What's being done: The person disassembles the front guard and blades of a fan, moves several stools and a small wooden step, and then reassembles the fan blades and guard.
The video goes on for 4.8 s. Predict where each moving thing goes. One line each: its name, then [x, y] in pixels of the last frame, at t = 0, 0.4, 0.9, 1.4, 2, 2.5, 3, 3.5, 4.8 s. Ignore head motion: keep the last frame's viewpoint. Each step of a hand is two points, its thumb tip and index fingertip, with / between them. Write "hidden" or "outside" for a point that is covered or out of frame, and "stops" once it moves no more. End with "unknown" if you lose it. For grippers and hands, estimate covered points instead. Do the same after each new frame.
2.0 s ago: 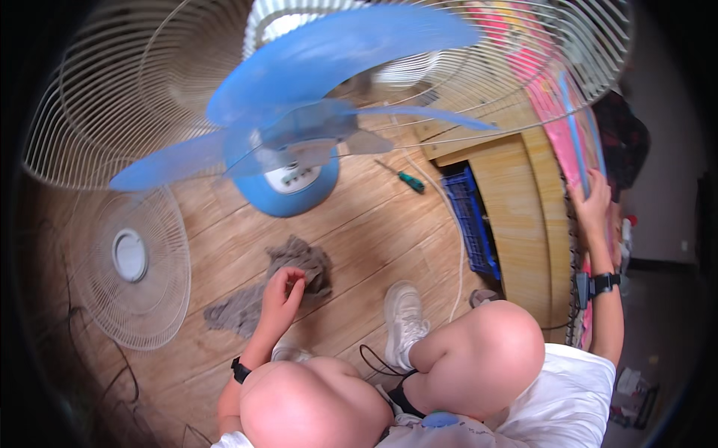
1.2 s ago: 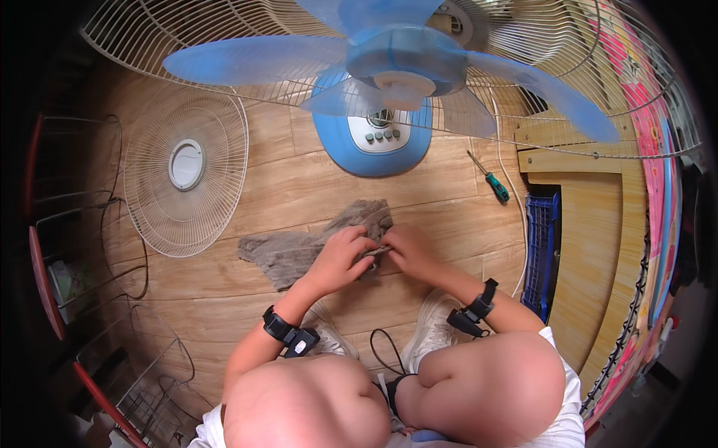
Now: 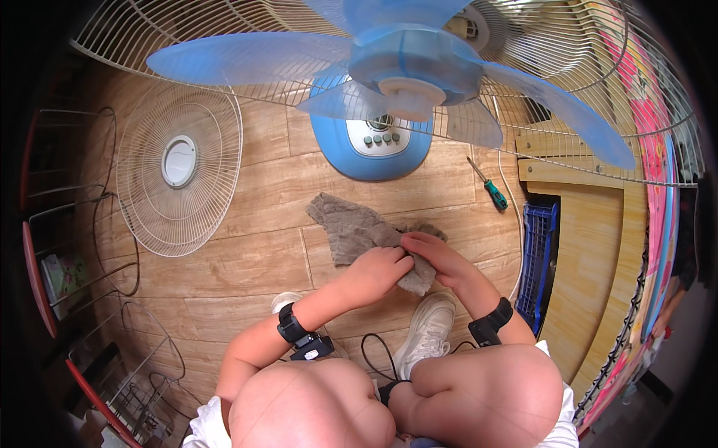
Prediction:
gray cloth rag: [372, 237] [380, 236] [377, 236] [444, 233] [485, 233] [454, 210] [440, 211] [469, 213] [508, 203]
blue fan blades: [415, 65] [415, 65] [415, 65] [415, 65] [415, 65] [407, 85] [393, 138] [564, 201] [568, 181]
left hand: [395, 283]/[405, 267] [390, 289]/[412, 262] [391, 279]/[415, 258] [387, 257]/[395, 232] [327, 110]/[338, 111] [335, 122]/[347, 125] [334, 162]/[340, 157] [302, 209]/[267, 155] [319, 146]/[321, 132]
right hand: [406, 238]/[396, 239] [418, 251]/[410, 237] [420, 254]/[412, 242] [553, 238]/[527, 200] [553, 280]/[549, 262] [478, 214]/[474, 198] [424, 226]/[418, 223] [459, 216]/[460, 208] [428, 211]/[455, 211]

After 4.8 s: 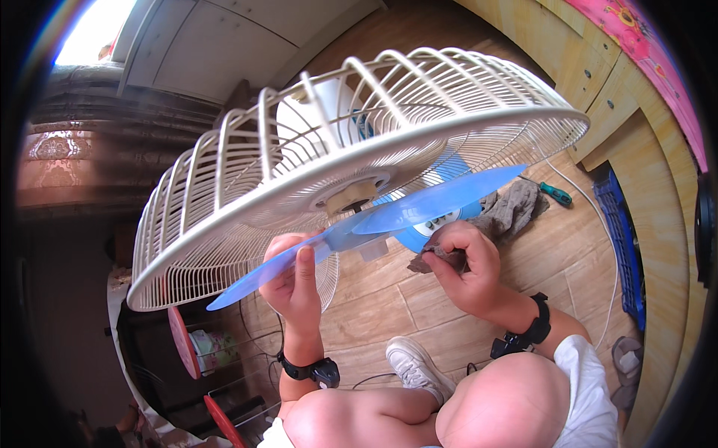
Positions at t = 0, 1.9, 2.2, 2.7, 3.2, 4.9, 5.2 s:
gray cloth rag: [499, 218] [478, 248] [471, 258] [478, 259] [482, 230] [481, 240] [488, 225]
blue fan blades: [359, 227] [348, 250] [343, 254] [347, 250] [347, 257] [360, 277] [353, 256]
standing fan with white motor and rear guard: [342, 174] [342, 174] [342, 174] [342, 174] [346, 182] [355, 190] [343, 182]
left hand: [311, 247]/[310, 240] [372, 262]/[352, 236] [375, 260]/[354, 239] [380, 269]/[353, 225] [377, 264]/[360, 238] [380, 277]/[368, 250] [371, 260]/[356, 232]
right hand: [424, 256]/[444, 249] [411, 245]/[401, 206] [410, 241]/[407, 220] [412, 243]/[407, 203] [409, 259]/[405, 210] [415, 282]/[409, 223] [417, 257]/[424, 216]

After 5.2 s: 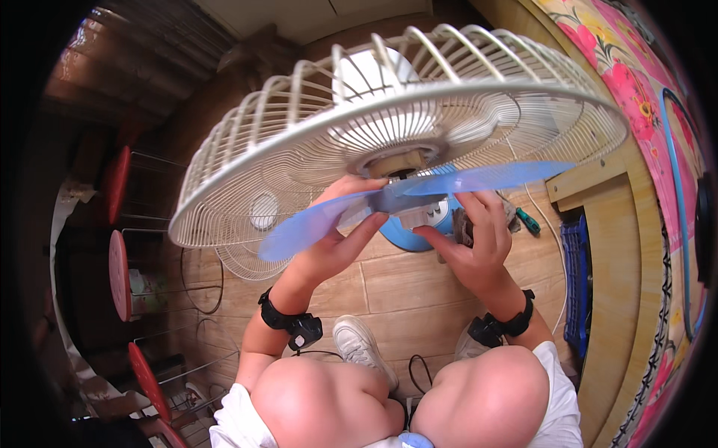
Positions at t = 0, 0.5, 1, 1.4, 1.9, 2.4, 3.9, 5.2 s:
blue fan blades: [406, 195] [406, 189] [413, 190] [437, 172] [463, 159] [456, 159] [483, 149] [474, 152]
white blade cap nut: [414, 217] [414, 217] [415, 217] [439, 197] [472, 179] [471, 180] [487, 169] [483, 176]
standing fan with white motor and rear guard: [390, 134] [405, 141] [405, 141] [405, 141] [405, 141] [419, 118] [447, 108] [442, 114]
left hand: [384, 217]/[383, 184] [379, 212]/[379, 182] [386, 208]/[389, 177] [411, 196]/[409, 161] [440, 187]/[436, 153] [432, 191]/[424, 155] [472, 165]/[461, 144] [457, 178]/[449, 160]
right hand: [424, 227]/[455, 187] [389, 268]/[402, 259] [390, 236]/[431, 212] [411, 205]/[445, 194] [438, 182]/[477, 176] [442, 177]/[468, 180] [473, 157]/[488, 172] [457, 175]/[492, 165]

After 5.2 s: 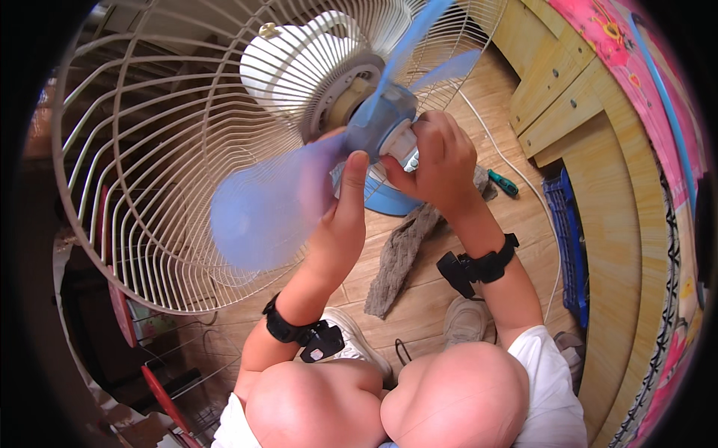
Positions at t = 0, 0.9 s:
white blade cap nut: [402, 146] [420, 169]
right hand: [380, 150]/[415, 130] [397, 165]/[419, 137]

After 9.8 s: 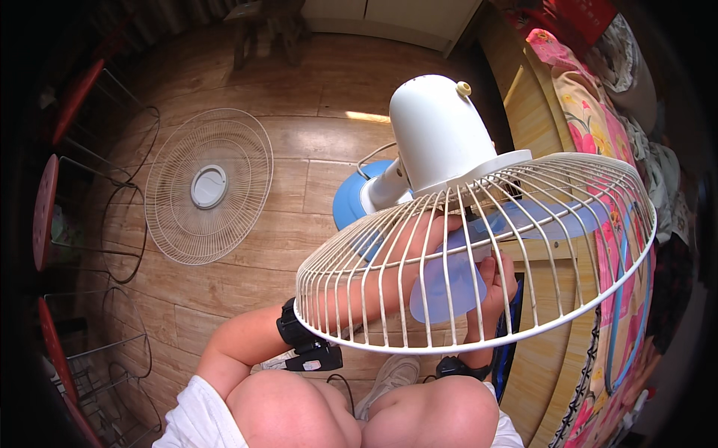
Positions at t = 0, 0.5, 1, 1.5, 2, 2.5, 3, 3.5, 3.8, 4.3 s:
white blade cap nut: [481, 254] [482, 253] [481, 253] [480, 253] [483, 252] [484, 253] [484, 253] [481, 253] [482, 258] [480, 274]
right hand: [466, 260]/[488, 248] [462, 261]/[489, 248] [461, 259]/[494, 246] [467, 259]/[493, 247] [467, 259]/[489, 248] [468, 257]/[493, 248] [461, 260]/[492, 246] [469, 259]/[491, 252] [473, 269]/[496, 258] [461, 285]/[491, 260]

